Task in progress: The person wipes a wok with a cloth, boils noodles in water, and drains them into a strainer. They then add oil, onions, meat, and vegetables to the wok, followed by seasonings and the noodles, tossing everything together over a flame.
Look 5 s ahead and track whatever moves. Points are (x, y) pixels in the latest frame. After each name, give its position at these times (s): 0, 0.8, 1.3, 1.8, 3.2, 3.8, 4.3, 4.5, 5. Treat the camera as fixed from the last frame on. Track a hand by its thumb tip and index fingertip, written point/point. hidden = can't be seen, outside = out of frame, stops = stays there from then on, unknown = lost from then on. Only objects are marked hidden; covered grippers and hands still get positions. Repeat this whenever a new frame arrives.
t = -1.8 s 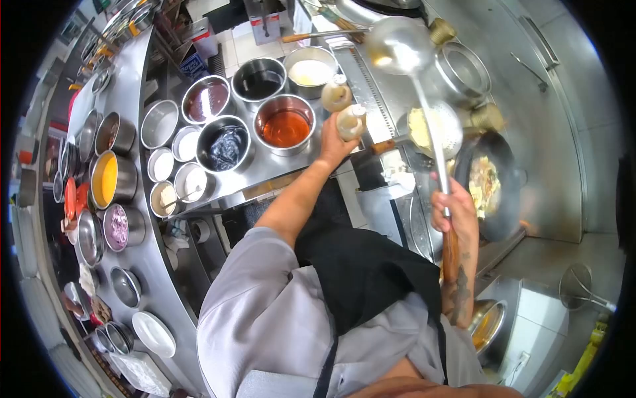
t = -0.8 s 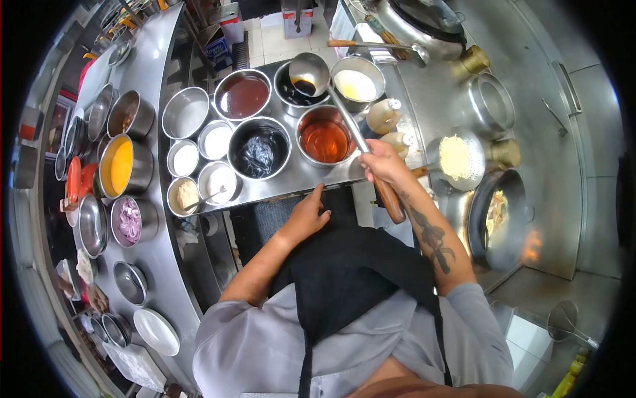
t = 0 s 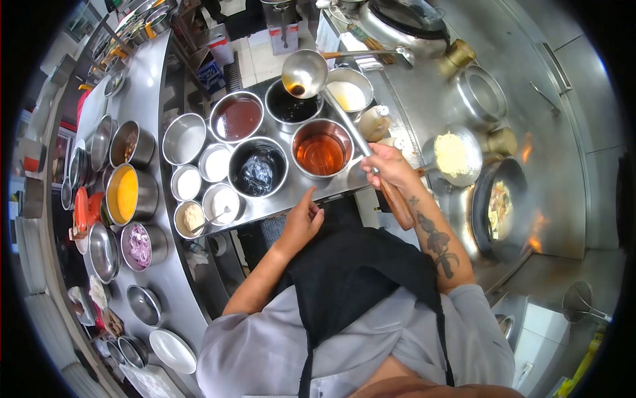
long steel ladle with wooden handle: (344, 119) (503, 180) (525, 239) (529, 259) (524, 269) (513, 261) (515, 248) (512, 234) (512, 260)
squeeze bottle of dark sauce: (374, 122) (374, 122) (375, 115) (469, 74) (518, 174) (507, 175) (430, 101) (413, 98) (377, 106)
left hand: (323, 213)/(315, 188) (384, 137)/(382, 116) (391, 134)/(376, 107) (496, 107)/(486, 65) (518, 190)/(535, 189) (521, 190)/(522, 168) (456, 114)/(445, 86) (437, 113)/(426, 86) (398, 120)/(383, 94)
right hand: (364, 161)/(357, 152) (493, 223)/(491, 211) (508, 257)/(511, 255) (510, 278)/(515, 273) (507, 289)/(507, 281) (496, 274)/(497, 271) (504, 261)/(503, 260) (500, 260)/(505, 253) (496, 303)/(504, 293)

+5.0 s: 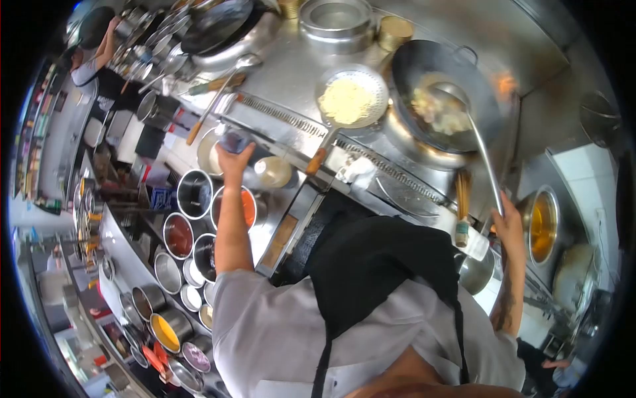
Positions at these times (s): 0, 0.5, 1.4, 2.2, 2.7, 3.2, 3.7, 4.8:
long steel ladle with wooden handle: (481, 149) (476, 161) (477, 145) (488, 142) (506, 149) (460, 94) (464, 92) (476, 148)
squeeze bottle of dark sauce: (237, 145) (248, 149) (247, 156) stops
perforated steel strainer with wooden handle: (351, 97) (351, 97) (351, 97) (351, 97) (351, 97) (352, 99) (368, 73) (378, 27)
bunch of boiled noodles: (347, 100) (347, 100) (347, 100) (347, 100) (347, 100) (348, 107) (367, 81) (445, 103)
left hand: (252, 143)/(227, 138) (259, 155)/(234, 147) (455, 158)/(456, 149) (449, 152)/(450, 151) (353, 141)/(353, 129) (353, 147)/(353, 148) (365, 155)/(362, 148) (385, 107)/(380, 99)
right hand: (495, 212)/(500, 191) (485, 223)/(492, 206) (485, 194)/(490, 180) (482, 185)/(489, 176) (491, 193)/(497, 186) (463, 157)/(456, 141) (468, 136)/(460, 123) (480, 189)/(484, 175)

